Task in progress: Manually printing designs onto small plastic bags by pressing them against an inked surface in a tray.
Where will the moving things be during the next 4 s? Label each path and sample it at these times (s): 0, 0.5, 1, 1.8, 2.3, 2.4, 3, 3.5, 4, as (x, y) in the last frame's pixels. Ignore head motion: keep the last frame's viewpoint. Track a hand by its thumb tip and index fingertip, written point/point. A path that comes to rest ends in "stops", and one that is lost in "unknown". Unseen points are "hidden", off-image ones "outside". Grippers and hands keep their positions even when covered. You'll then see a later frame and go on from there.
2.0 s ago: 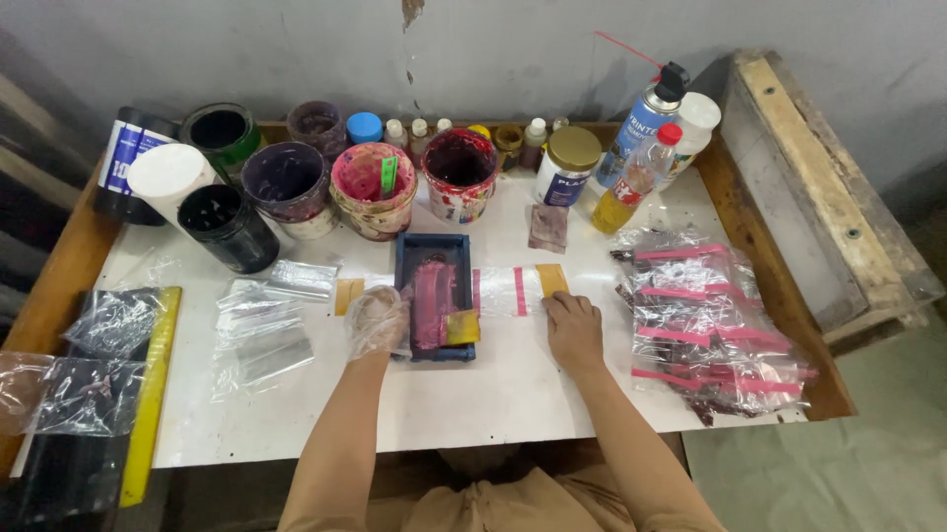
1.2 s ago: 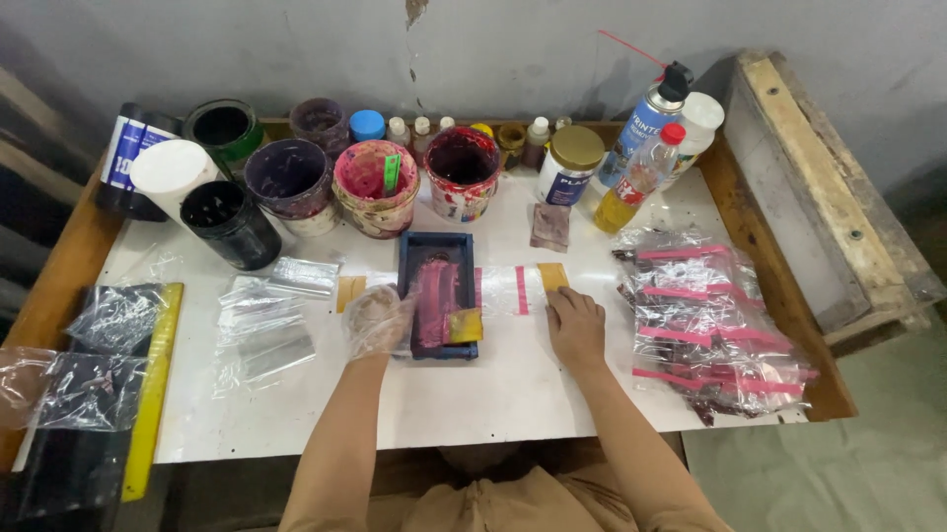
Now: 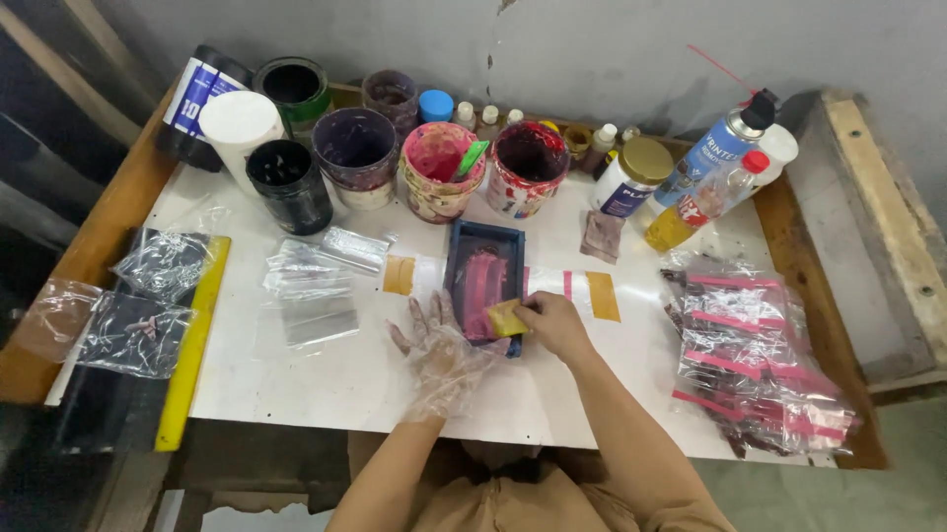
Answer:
small yellow squeegee: (506, 318) (491, 261) (492, 261) (489, 257) (487, 263) (484, 265) (490, 253) stops
left hand: (489, 325)/(447, 289) (513, 324)/(450, 271) (517, 343)/(457, 270) (502, 332)/(453, 269) (485, 316)/(456, 266) (470, 313)/(459, 266) (495, 322)/(452, 265) (509, 333)/(451, 266) (512, 341)/(451, 267)
right hand: (513, 308)/(520, 308) (497, 257)/(501, 252) (501, 259)/(496, 254) (503, 262)/(499, 256) (498, 264)/(490, 264) (491, 264)/(490, 269) (502, 255)/(499, 256) (497, 260)/(496, 261) (495, 259)/(491, 260)

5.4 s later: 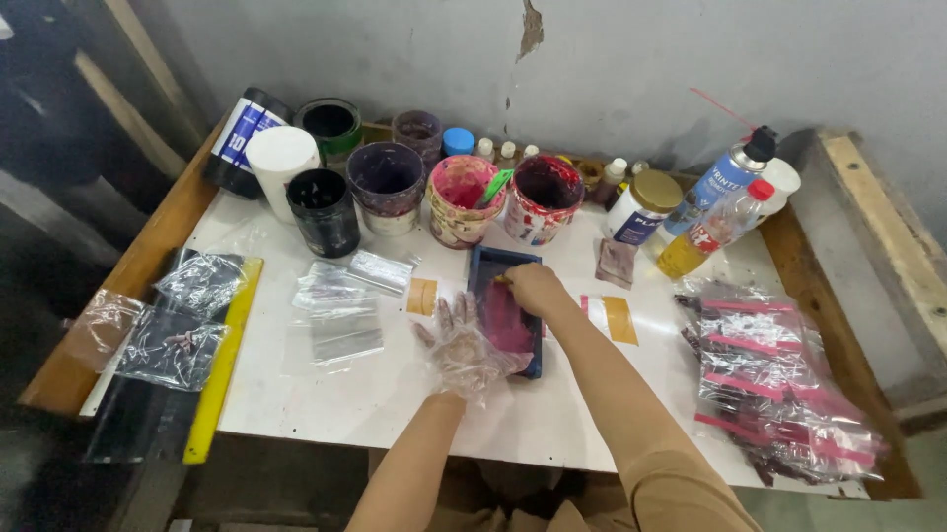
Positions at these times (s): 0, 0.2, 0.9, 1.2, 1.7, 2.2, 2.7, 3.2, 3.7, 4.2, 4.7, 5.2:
blue screen-printing frame: (503, 310) (504, 312) (507, 312) (504, 309) (504, 308) (504, 306) (506, 308) (500, 304) (498, 307) (497, 307) (441, 304) (386, 299)
small yellow squeegee: (502, 279) (500, 285) (502, 331) (500, 327) (499, 273) (496, 309) (530, 309) (521, 361) (485, 352) stops
left hand: (530, 359)/(470, 291) (519, 357)/(473, 291) (482, 335)/(483, 292) (490, 334)/(478, 289) (488, 324)/(474, 283) (481, 330)/(477, 286) (478, 326)/(477, 283) (465, 292)/(454, 302) (467, 279)/(453, 301) (455, 282)/(438, 293) (414, 296)/(395, 312) (358, 277)/(333, 306)
right hand: (512, 284)/(505, 282) (508, 288)/(498, 287) (518, 340)/(506, 339) (511, 324)/(508, 324) (510, 275)/(507, 280) (511, 314)/(497, 319) (537, 313)/(533, 305) (517, 381)/(512, 353) (600, 333)/(614, 311) (593, 336)/(599, 320) stops

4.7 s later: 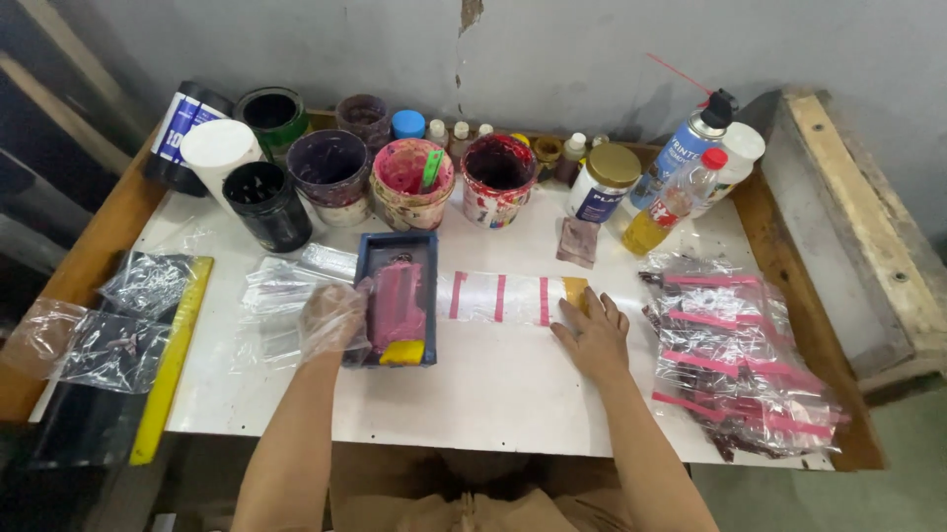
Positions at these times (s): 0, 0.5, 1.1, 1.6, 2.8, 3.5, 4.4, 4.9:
blue screen-printing frame: (394, 299) (334, 297) (396, 300) (412, 296) stops
left hand: (365, 292)/(347, 309) (301, 277)/(281, 307) (373, 287)/(357, 308) (377, 292)/(370, 293) (376, 291)/(369, 290) (374, 285)/(371, 285) stops

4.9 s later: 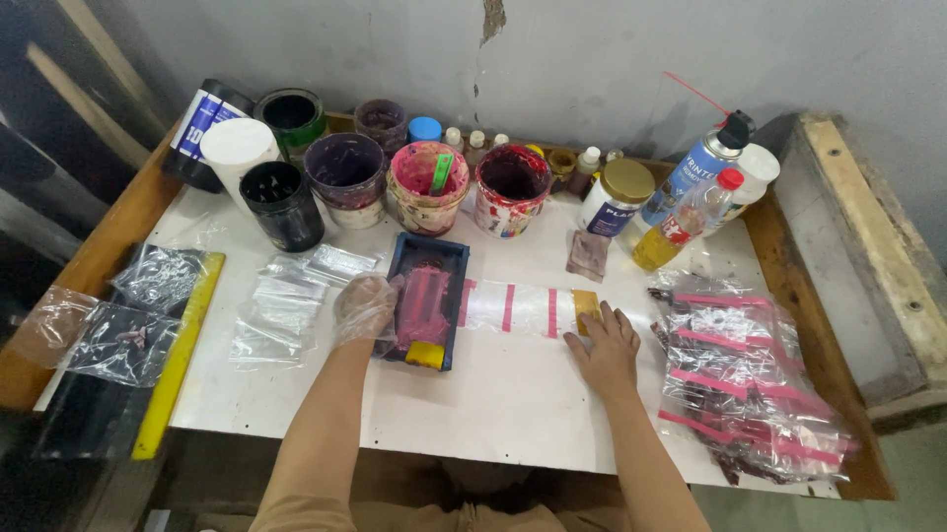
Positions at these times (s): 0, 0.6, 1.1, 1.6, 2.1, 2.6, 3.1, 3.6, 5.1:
small yellow squeegee: (425, 355) (425, 355) (421, 324) (423, 271) (411, 287) (409, 305) (410, 281) (421, 294) (413, 304)
left hand: (388, 285)/(382, 293) (381, 318)/(376, 313) (414, 346)/(375, 309) (429, 336)/(382, 302) (414, 340)/(376, 300) (399, 333)/(375, 300) (412, 335)/(369, 297) (400, 338)/(373, 303) (392, 339)/(374, 300)
right hand: (567, 334)/(581, 318) (434, 372)/(442, 340) (427, 313)/(429, 311) (439, 267)/(438, 260) (428, 298)/(428, 295) (428, 302)/(426, 300) (425, 284)/(425, 285) (437, 294)/(439, 290) (425, 315)/(422, 315)

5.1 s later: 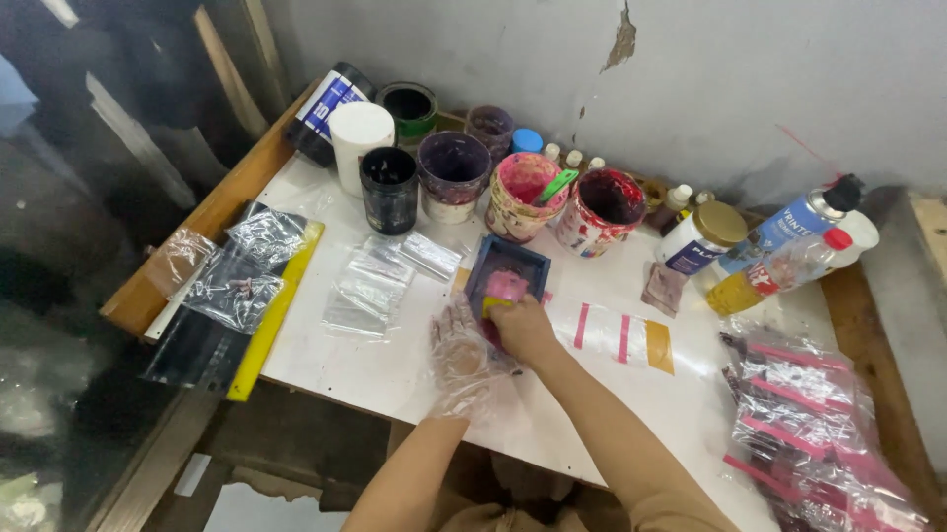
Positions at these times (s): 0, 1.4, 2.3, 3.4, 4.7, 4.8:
small yellow squeegee: (497, 304) (513, 282) (494, 284) (536, 410) (611, 391) (611, 391)
left hand: (476, 334)/(465, 293) (483, 331)/(465, 291) (526, 354)/(462, 297) (451, 288)/(445, 298) (468, 279)/(455, 293) (470, 274)/(457, 294)
right hand: (497, 317)/(493, 317) (520, 280)/(515, 276) (507, 288)/(498, 289) (507, 361)/(497, 346) (638, 365)/(645, 351) (639, 366)/(645, 352)

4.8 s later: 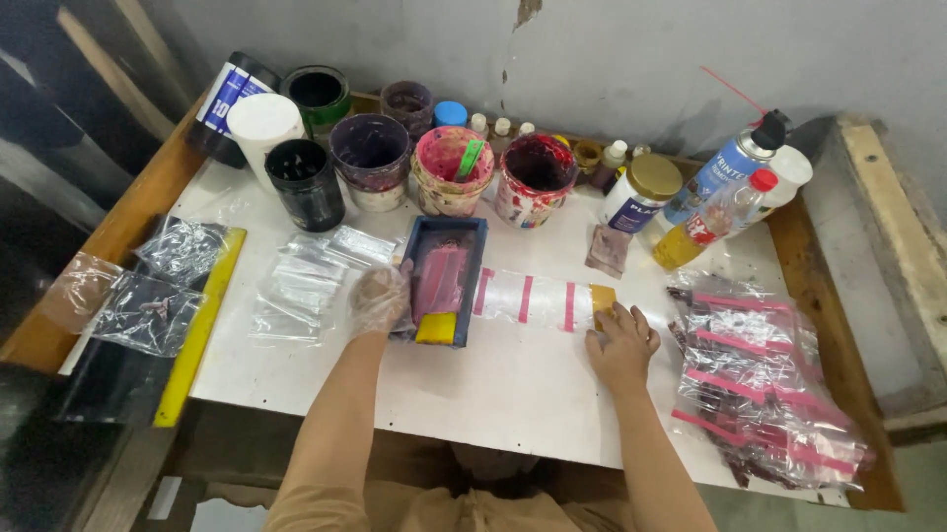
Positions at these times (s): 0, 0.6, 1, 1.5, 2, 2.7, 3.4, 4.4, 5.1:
blue screen-printing frame: (438, 281) (388, 279) (410, 308) (384, 314) (393, 310) (420, 298) (409, 290) stops
clear plastic strip with pink stripes: (509, 296) (509, 296) (509, 296) (508, 304) (519, 315) (601, 345) (623, 345) (769, 347) (940, 352)
left hand: (409, 264)/(400, 285) (356, 278)/(347, 293) (387, 296)/(374, 316) (359, 314)/(345, 329) (369, 300)/(357, 321) (387, 284)/(370, 292) (487, 284)/(468, 278) (604, 262)/(590, 263) (743, 266)/(752, 241)
right hand: (592, 334)/(598, 318) (602, 334)/(600, 318) (608, 310)/(610, 298) (585, 283)/(584, 285) (612, 290)/(609, 289) (685, 320)/(688, 316) (682, 332)/(685, 330) (754, 413)/(754, 414) (828, 470)/(830, 478)

